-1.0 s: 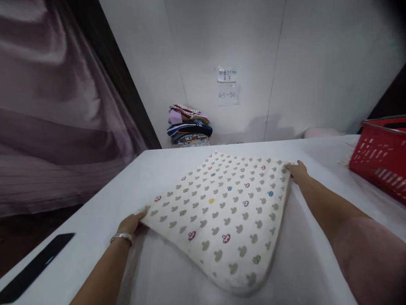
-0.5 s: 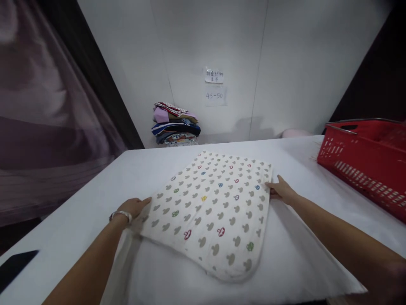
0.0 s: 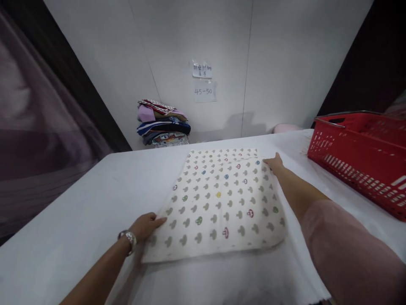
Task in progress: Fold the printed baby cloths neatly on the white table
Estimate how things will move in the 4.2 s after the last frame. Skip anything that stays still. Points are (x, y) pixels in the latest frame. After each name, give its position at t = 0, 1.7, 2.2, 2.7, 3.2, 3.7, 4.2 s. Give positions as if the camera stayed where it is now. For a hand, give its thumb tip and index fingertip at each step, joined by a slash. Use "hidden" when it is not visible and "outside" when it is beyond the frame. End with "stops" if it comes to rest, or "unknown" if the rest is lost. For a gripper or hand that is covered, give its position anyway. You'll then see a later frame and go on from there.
white mushroom-print baby cloth: (220, 195) (228, 192) (224, 190) (219, 189) (220, 184) (222, 188) (222, 190)
right hand: (260, 163)/(276, 154) (263, 166)/(268, 164) unknown

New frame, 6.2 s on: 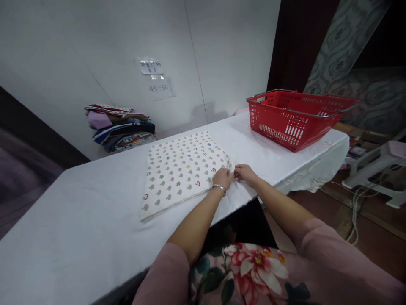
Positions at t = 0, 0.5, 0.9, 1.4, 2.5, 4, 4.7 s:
left hand: (233, 173)/(231, 174) (229, 171)/(231, 172) (232, 173)/(232, 172) (225, 170)/(226, 170) (232, 174)/(231, 172) (233, 174)/(234, 173) (196, 191)/(203, 186)

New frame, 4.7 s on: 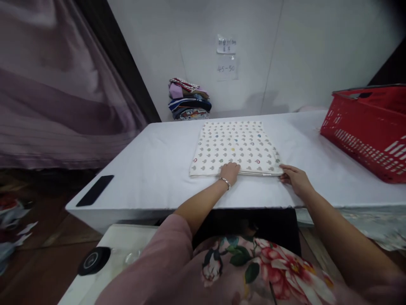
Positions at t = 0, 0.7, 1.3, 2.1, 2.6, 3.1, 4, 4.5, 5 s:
left hand: (234, 172)/(241, 170) (201, 180)/(209, 177) (236, 183)/(237, 180) (242, 179)/(241, 181) (241, 176)/(241, 179) (242, 176)/(241, 178) (249, 179)/(248, 180) (247, 178)/(249, 178) (247, 176)/(247, 177)
right hand: (283, 170)/(280, 165) (291, 174)/(286, 172) (280, 178)/(277, 174) (261, 178)/(257, 179) (258, 180)/(255, 177) (260, 175)/(256, 174) (258, 176)/(255, 176) (259, 176)/(255, 175) (258, 179)/(253, 176)

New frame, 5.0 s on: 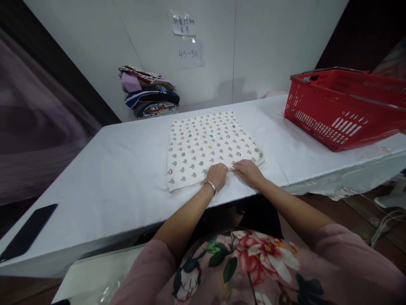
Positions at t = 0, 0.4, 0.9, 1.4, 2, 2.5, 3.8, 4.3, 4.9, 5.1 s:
left hand: (226, 170)/(226, 171) (230, 173)/(229, 171) (229, 170)/(228, 170) (231, 173)/(234, 171) (235, 172)/(236, 172) (236, 171)/(237, 170) (241, 169)/(240, 171) (215, 177)/(223, 174) (177, 188)/(183, 184) (177, 187)/(183, 184)
right hand: (236, 171)/(232, 169) (236, 169)/(234, 169) (240, 170)/(236, 169) (243, 170)/(241, 172) (243, 171)/(242, 173) (243, 170)/(241, 172) (247, 170)/(241, 166) stops

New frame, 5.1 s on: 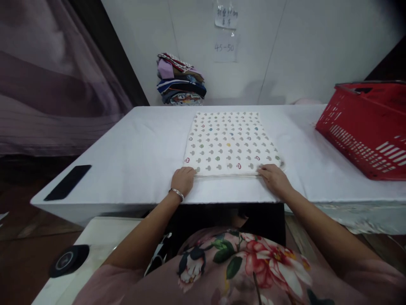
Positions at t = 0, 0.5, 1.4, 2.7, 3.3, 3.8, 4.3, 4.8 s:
left hand: (191, 175)/(196, 173) (208, 174)/(214, 169) (220, 175)/(223, 175) (237, 178)/(238, 174) (238, 175)/(240, 176) (237, 175)/(240, 179) (207, 177)/(212, 178) (181, 181)/(194, 176)
right hand: (261, 173)/(256, 172) (263, 175)/(257, 173) (262, 177)/(258, 176) (247, 176)/(244, 176) (247, 176)/(245, 178) (248, 178)/(241, 178) (269, 179)/(262, 175) (276, 175)/(266, 171)

